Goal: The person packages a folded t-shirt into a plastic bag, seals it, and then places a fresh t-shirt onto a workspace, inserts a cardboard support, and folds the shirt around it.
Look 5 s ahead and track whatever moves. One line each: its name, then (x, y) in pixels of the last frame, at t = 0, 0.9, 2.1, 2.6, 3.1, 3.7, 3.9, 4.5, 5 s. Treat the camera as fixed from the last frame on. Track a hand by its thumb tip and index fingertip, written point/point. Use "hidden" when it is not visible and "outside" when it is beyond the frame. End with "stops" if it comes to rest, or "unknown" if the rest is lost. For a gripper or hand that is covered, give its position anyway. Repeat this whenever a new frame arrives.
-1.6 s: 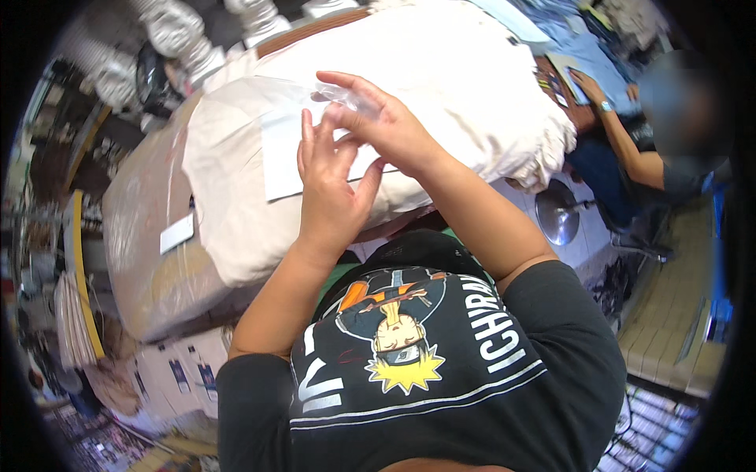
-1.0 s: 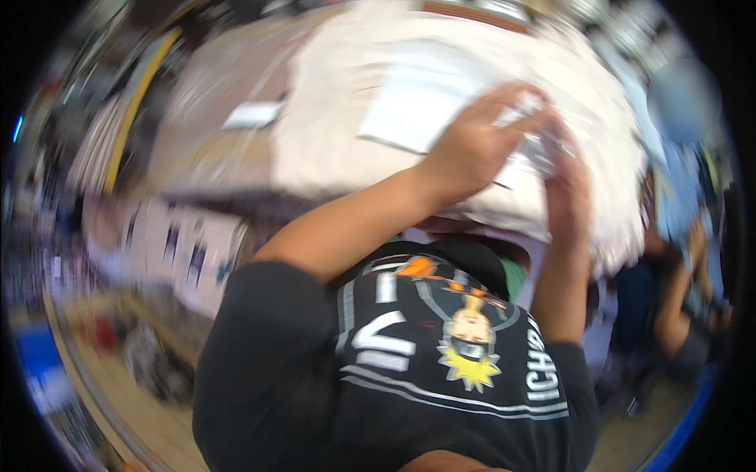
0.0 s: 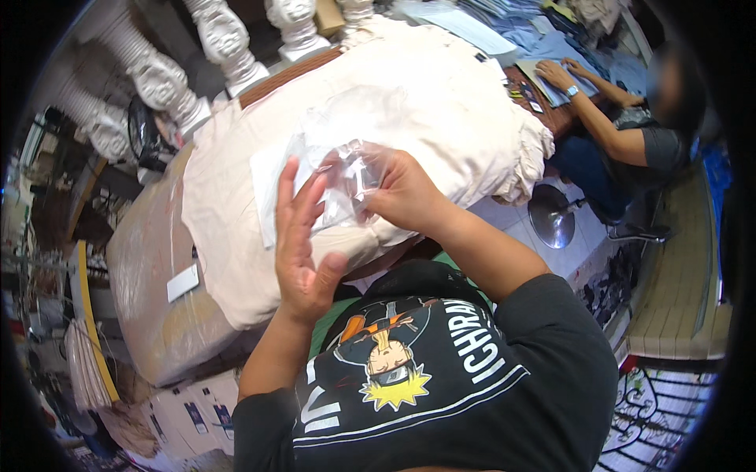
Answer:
clear plastic bag: (352, 159) (274, 126) (129, 139) (132, 148) hidden hidden hidden hidden hidden
cardboard sheet: (301, 189) (301, 189) (301, 189) (301, 189) (285, 192) (279, 230) (218, 207) (272, 212) (259, 218)
left hand: (343, 256)/(312, 178) (244, 137)/(241, 128) (157, 133)/(150, 145) (156, 135)/(152, 140) (276, 244)/(261, 224) (233, 226)/(235, 208) (131, 202)/(124, 179) (200, 299)/(184, 263) (173, 308)/(166, 283)
right hand: (351, 193)/(329, 170) (360, 160)/(339, 141) (350, 159)/(333, 151) (364, 157)/(350, 145) (394, 192)/(377, 157) (398, 162)/(379, 148) (361, 105)/(356, 102) (321, 155)/(325, 142) (305, 159)/(310, 148)

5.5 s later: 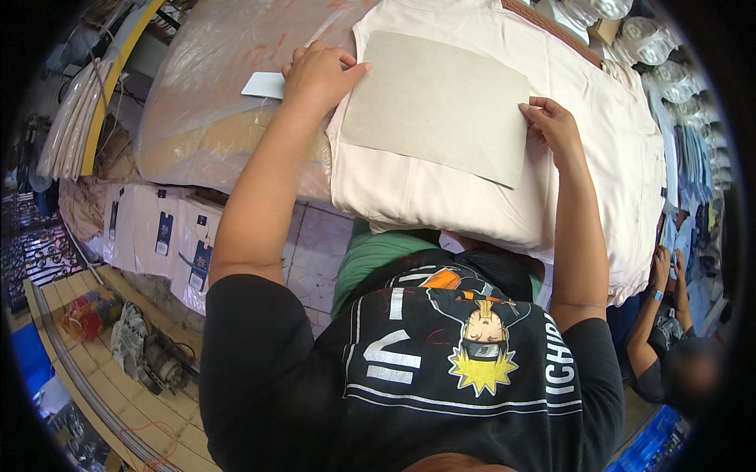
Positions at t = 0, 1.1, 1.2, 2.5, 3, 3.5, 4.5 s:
cardboard sheet: (437, 106) (429, 105) (428, 106) (435, 107) (435, 107) (437, 104) (384, 46)
right hand: (522, 106)/(524, 105) (512, 103)/(519, 100) (513, 103)/(519, 100) (511, 103)/(517, 98) (510, 104)/(517, 99) (515, 110)/(519, 102) (622, 272)/(619, 276)

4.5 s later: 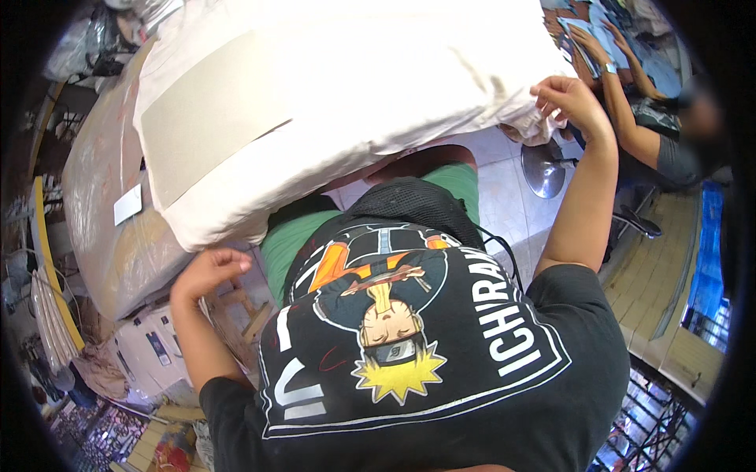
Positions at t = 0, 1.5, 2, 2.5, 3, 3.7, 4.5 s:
cream t-shirt: (337, 83) (309, 83) (311, 56) (331, 47) (326, 46) (328, 38) (303, 40)
left hand: (244, 266)/(244, 261) (74, 280)/(76, 225) (151, 144)/(139, 142) (262, 57)/(254, 45) (253, 50)/(249, 37) (308, 74)/(295, 41) (220, 119)/(197, 103)
right hand: (529, 87)/(533, 95) (558, 25)/(546, 19) (496, 10)/(494, 6) outside outside (434, 20)/outside (154, 79)/(138, 67)

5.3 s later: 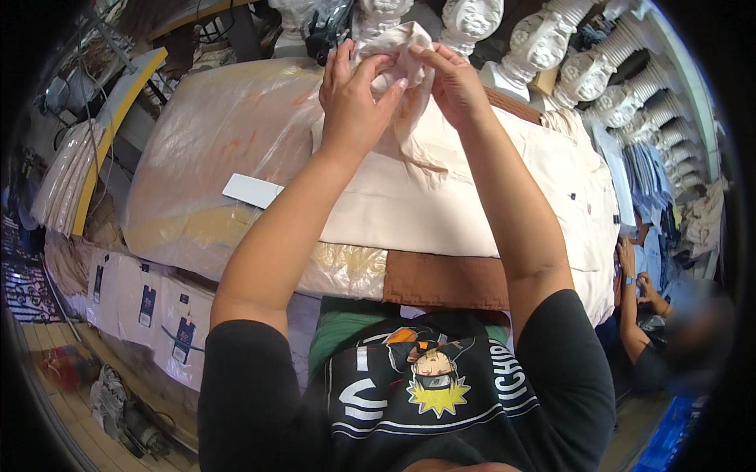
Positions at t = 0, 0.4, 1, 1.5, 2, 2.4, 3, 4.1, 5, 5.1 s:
cream t-shirt: (443, 183) (461, 183) (455, 183) (461, 196) (465, 190) (459, 183) (467, 186) (463, 193) (453, 194) (455, 194)
left hand: (402, 89)/(386, 63) (414, 95)/(409, 78) (393, 68)/(395, 35) (439, 72)/(437, 47) (376, 151)/(374, 124) (382, 201)/(382, 187) (413, 157)/(402, 139) (376, 60)/(347, 59) (394, 46)/(388, 54) (395, 47)/(393, 56)
right hand: (419, 47)/(414, 48) (444, 80)/(443, 55) (472, 59)/(472, 50) (482, 57)/(461, 90) (486, 95)/(480, 95) (510, 168)/(504, 167) (513, 178)/(522, 163) (571, 152)/(572, 142) (572, 151)/(573, 148) (571, 152)/(572, 149)

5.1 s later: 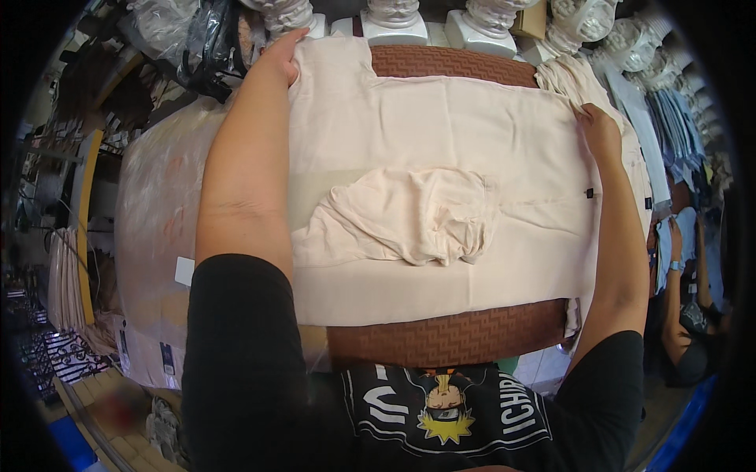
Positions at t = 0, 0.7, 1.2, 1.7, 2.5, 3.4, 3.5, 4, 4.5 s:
cream t-shirt: (431, 198) (433, 190) (406, 220) (405, 255) (443, 232) (455, 219) (456, 220) (462, 225) (466, 228)
left hand: (312, 33)/(317, 43) (271, 7)/(283, 2) (131, 157)/(147, 121) (212, 326)/(186, 301) (305, 194)/(288, 160) (329, 181)/(302, 149) (316, 180)/(284, 150) (282, 177)/(250, 151) (283, 174)/(250, 151)
right hand: (582, 113)/(583, 107) (589, 119)/(588, 110) (623, 188)/(623, 176) (620, 220)/(618, 208) (618, 235)/(616, 226) (563, 201)/(592, 176) (565, 201)/(593, 176) (603, 238)/(609, 247) (611, 240)/(619, 238)

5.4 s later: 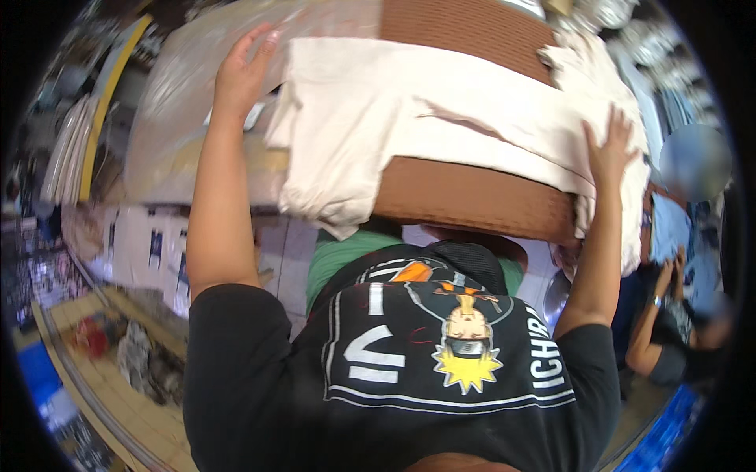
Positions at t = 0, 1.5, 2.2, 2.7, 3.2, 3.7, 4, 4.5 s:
cream t-shirt: (437, 112) (432, 155) (546, 148) (452, 128) (445, 107) (452, 111) (457, 114) (426, 108)
left hand: (279, 41)/(268, 36) (317, 213)/(292, 159) (320, 143)/(316, 131) (284, 60)/(349, 80) (369, 70)/(370, 66) (426, 66)/(425, 42) (481, 108)/(485, 72) (429, 91)/(407, 53)
right hand: (583, 122)/(608, 106) (385, 225)/(392, 206) (406, 167)/(415, 110) (359, 133)/(361, 96) (482, 52)/(488, 62) (509, 119)/(514, 126) (521, 122)/(522, 122) (441, 85)/(446, 55)

